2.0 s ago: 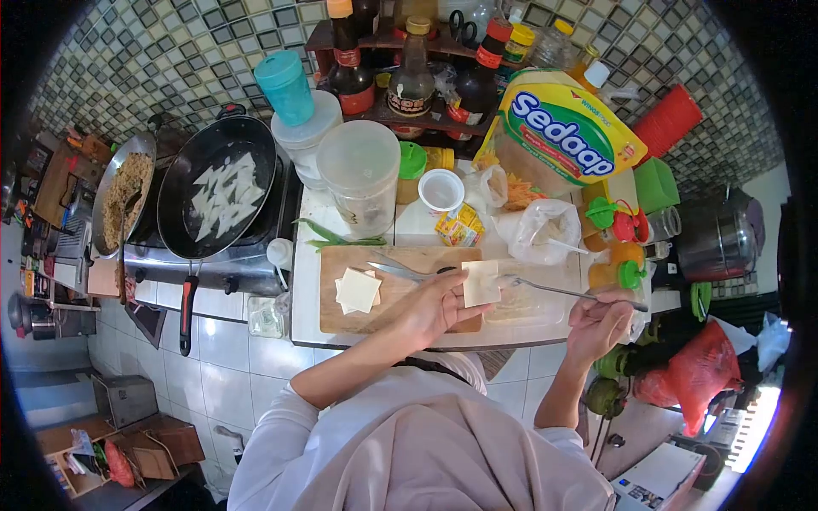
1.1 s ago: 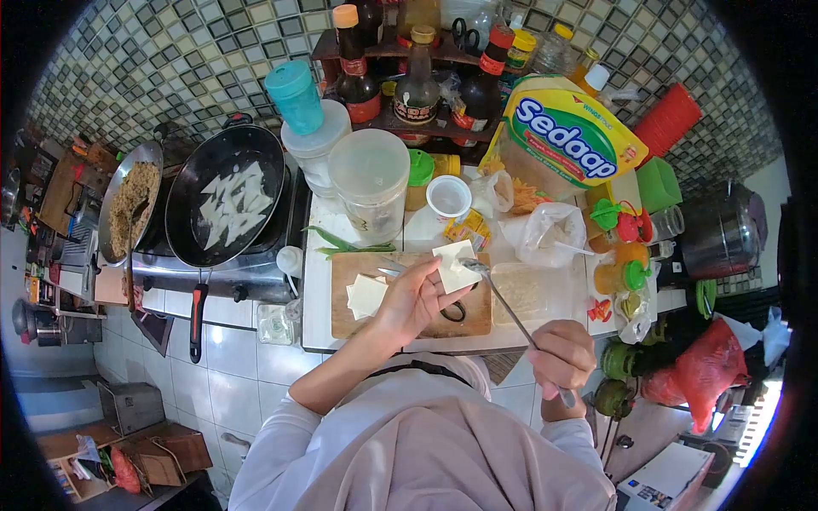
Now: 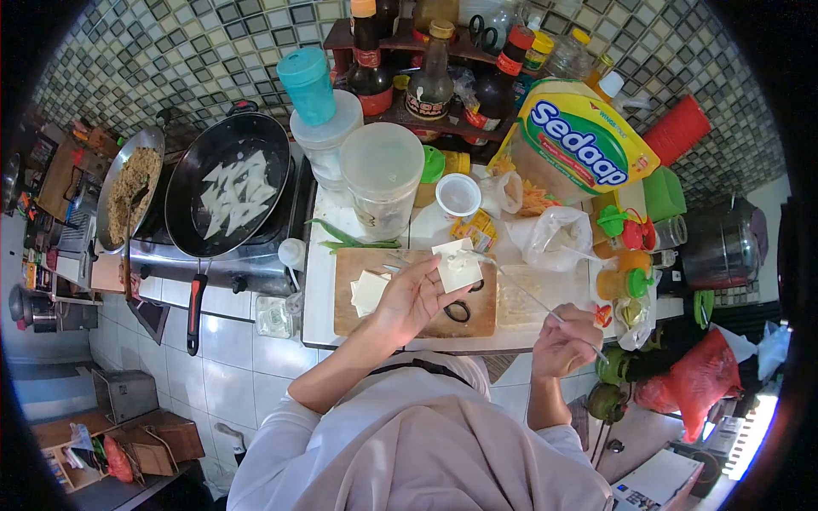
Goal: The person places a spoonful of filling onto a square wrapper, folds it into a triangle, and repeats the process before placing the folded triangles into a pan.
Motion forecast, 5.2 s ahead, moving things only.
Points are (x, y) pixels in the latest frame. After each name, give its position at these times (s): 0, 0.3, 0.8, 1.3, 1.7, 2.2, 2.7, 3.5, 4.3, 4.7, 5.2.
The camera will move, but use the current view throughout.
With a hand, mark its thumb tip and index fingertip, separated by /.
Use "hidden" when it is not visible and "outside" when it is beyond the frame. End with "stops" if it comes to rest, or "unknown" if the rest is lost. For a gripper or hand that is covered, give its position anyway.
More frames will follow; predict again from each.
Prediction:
long metal fork: (532, 298) (538, 296) (547, 284) (563, 300) (552, 300) stops
square pale dough wrapper: (458, 264) (456, 264) (465, 274) (448, 269) (452, 273) (463, 286) (465, 284) (463, 292) (469, 303) stops
left hand: (435, 259)/(454, 253) (436, 260)/(453, 256) (444, 268)/(457, 265) (429, 266)/(444, 263) (431, 268)/(447, 265) (442, 285)/(454, 281) (453, 288)/(468, 282) (460, 298)/(465, 285) (460, 304)/(462, 315) (473, 318)/(474, 310) (479, 322)/(479, 313)
right hand: (587, 350)/(563, 322) (602, 339)/(575, 314) (608, 305)/(585, 295) (618, 311)/(604, 307) (596, 302)/(605, 298) (468, 317)/(464, 312) (483, 294)/(488, 289) (480, 289)/(482, 284) (483, 295)/(485, 297) stops

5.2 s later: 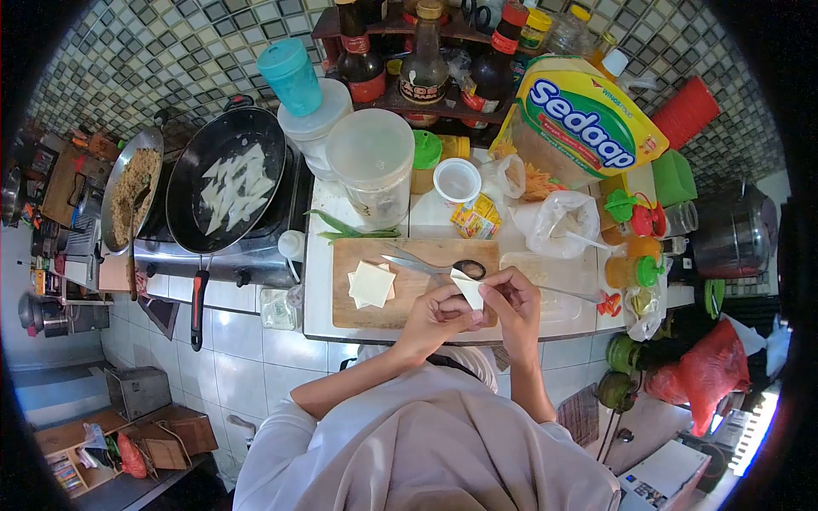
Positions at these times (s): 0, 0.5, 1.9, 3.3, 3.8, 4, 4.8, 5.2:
square pale dough wrapper: (468, 287) (470, 298) (379, 260) (219, 165) hidden hidden hidden hidden
left hand: (478, 314)/(479, 304) (457, 296)/(464, 292) (390, 275)/(388, 257) (220, 159)/(216, 160) (323, 262)/(316, 248) (378, 291)/(370, 256) (377, 289)/(368, 269) (370, 282)/(372, 269)
right hand: (484, 287)/(486, 288) (484, 291)/(488, 291) (473, 299)/(474, 295) (506, 279)/(506, 276) (585, 285)/(597, 276) (593, 293)/(611, 282) (603, 280)/(586, 282) (598, 281)/(582, 290)

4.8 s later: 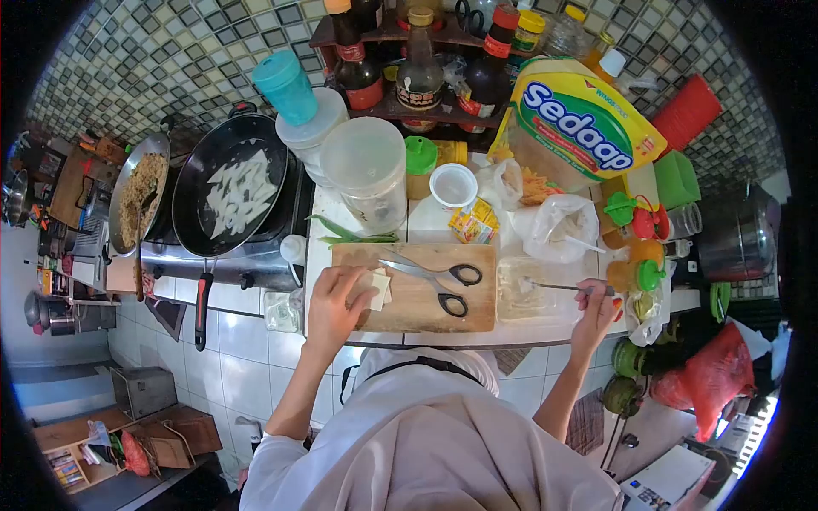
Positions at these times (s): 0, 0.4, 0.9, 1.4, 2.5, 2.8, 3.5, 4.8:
long metal fork: (567, 287) (564, 299) (555, 300) (560, 297) (588, 291) (567, 289) (533, 313) (548, 283)
square pale dough wrapper: (372, 287) (373, 288) (375, 287) (373, 286) (424, 299) (472, 278) stops
left hand: (373, 293)/(364, 273) (365, 286)/(367, 273) (380, 305)/(376, 274) (383, 301)/(370, 271) (414, 286)/(417, 274) (461, 276)/(473, 269) (442, 271)/(459, 264) (446, 274)/(460, 268)
right hand: (599, 284)/(582, 287) (596, 285)/(580, 295) (592, 286)/(574, 295) (602, 288)/(588, 294) (638, 295)/(625, 295) (634, 303)/(609, 298) (583, 376)/(564, 340) (617, 305)/(593, 298)

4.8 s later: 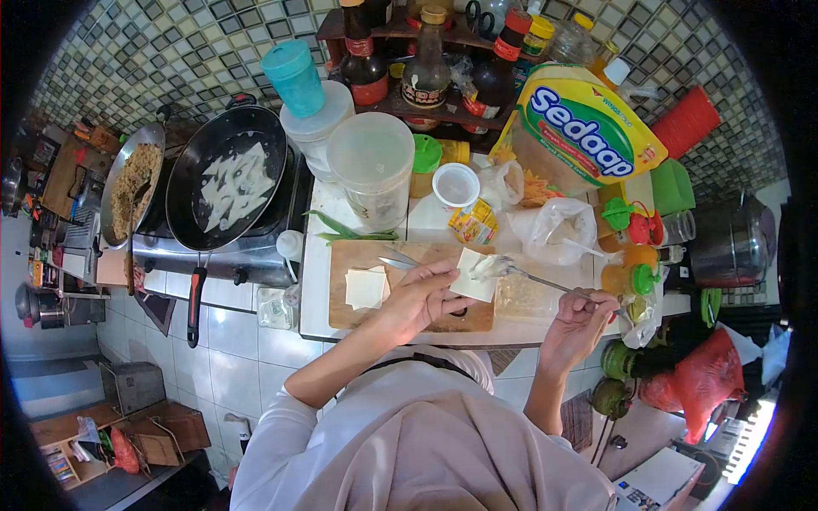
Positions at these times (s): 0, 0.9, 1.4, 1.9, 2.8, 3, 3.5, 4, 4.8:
square pale dough wrapper: (476, 275) (475, 275) (473, 270) (454, 259) (470, 297) (470, 295) (466, 289) stops
left hand: (450, 274)/(464, 268) (442, 264)/(469, 265) (437, 260)/(467, 259) (419, 252)/(443, 250) (453, 292)/(473, 284) (461, 303)/(475, 282) (458, 301)/(474, 279) (454, 291)/(462, 272) (444, 281)/(452, 270)
right hand: (617, 307)/(595, 300) (624, 325)/(599, 314) (616, 326)/(592, 314) (586, 298)/(583, 296) (478, 312)/(489, 298) (481, 300)/(492, 291) (475, 290)/(483, 277) stops

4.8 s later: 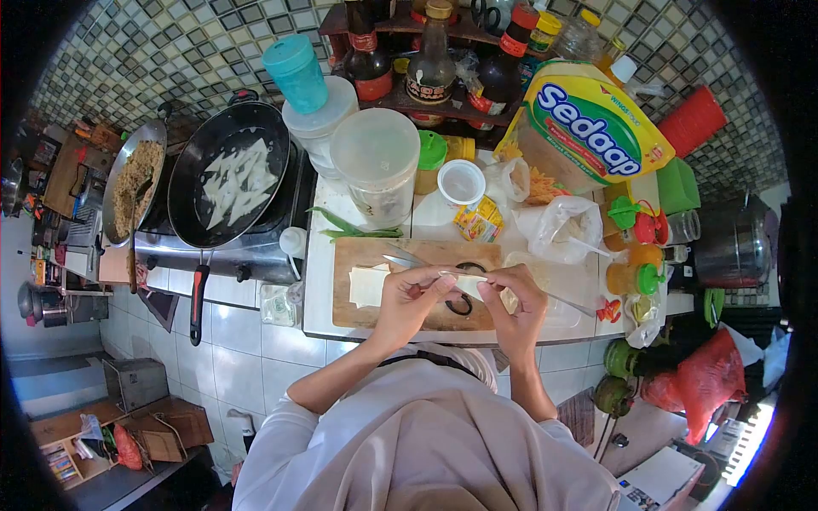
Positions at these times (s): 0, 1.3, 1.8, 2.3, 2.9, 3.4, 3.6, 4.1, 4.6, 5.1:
square pale dough wrapper: (469, 285) (458, 283) (432, 293) (208, 185) hidden hidden hidden hidden hidden hidden
left hand: (450, 280)/(457, 269) (467, 312)/(472, 303) (427, 300)/(433, 282) (203, 185)/(201, 179) (230, 217)/(234, 220) (365, 295)/(352, 265) (363, 292)/(353, 271) (372, 297)/(365, 272) (377, 299)/(365, 270) (379, 297)/(364, 269)
right hand: (485, 286)/(488, 279) (479, 288)/(480, 286) (458, 304)/(460, 299) (525, 279)/(524, 273) (616, 295)/(623, 289) (595, 305)/(601, 299) (597, 290)/(594, 287) (605, 296)/(586, 301) (591, 287)/(572, 294) (602, 293)/(580, 292)

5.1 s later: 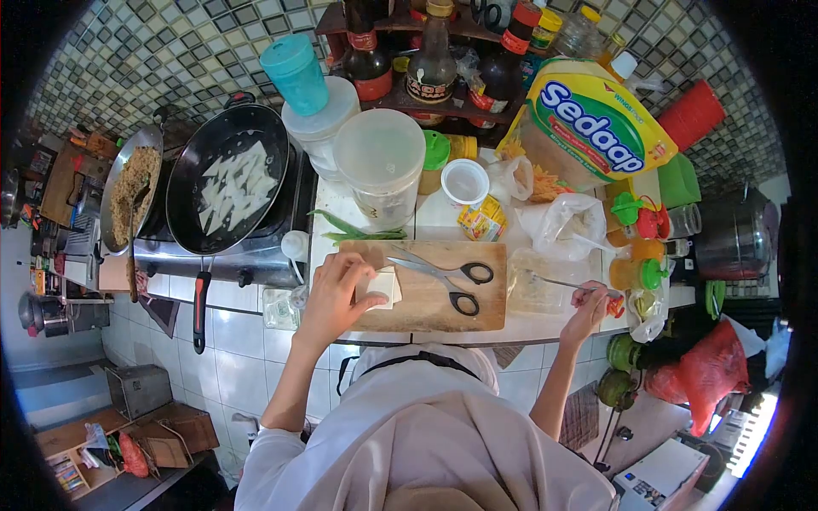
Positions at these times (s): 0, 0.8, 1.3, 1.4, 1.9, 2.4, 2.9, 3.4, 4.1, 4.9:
long metal fork: (567, 285) (557, 295) (564, 285) (570, 287) (561, 291) (568, 293) (560, 295) (548, 314) (554, 306) (601, 317)
square pale dough wrapper: (380, 286) (379, 288) (381, 295) (382, 293) (410, 308) (417, 307) (416, 308) (420, 308) (424, 311) (476, 295)
left hand: (386, 301)/(370, 273) (384, 301)/(377, 277) (375, 289)/(369, 282) (375, 289)/(372, 282) (404, 305)/(404, 283) (410, 307)/(414, 290) (410, 307)/(415, 293) (412, 308)/(417, 295) (416, 308)/(421, 295) (460, 293)/(474, 286)
right hand: (607, 290)/(586, 289) (598, 283)/(577, 291) (604, 283)/(586, 287) (609, 285)/(591, 287) (597, 280)/(578, 290) (608, 288)/(589, 295) (593, 284)/(574, 298) (568, 311)/(556, 320) (584, 308)/(564, 311) (647, 331)/(622, 328)

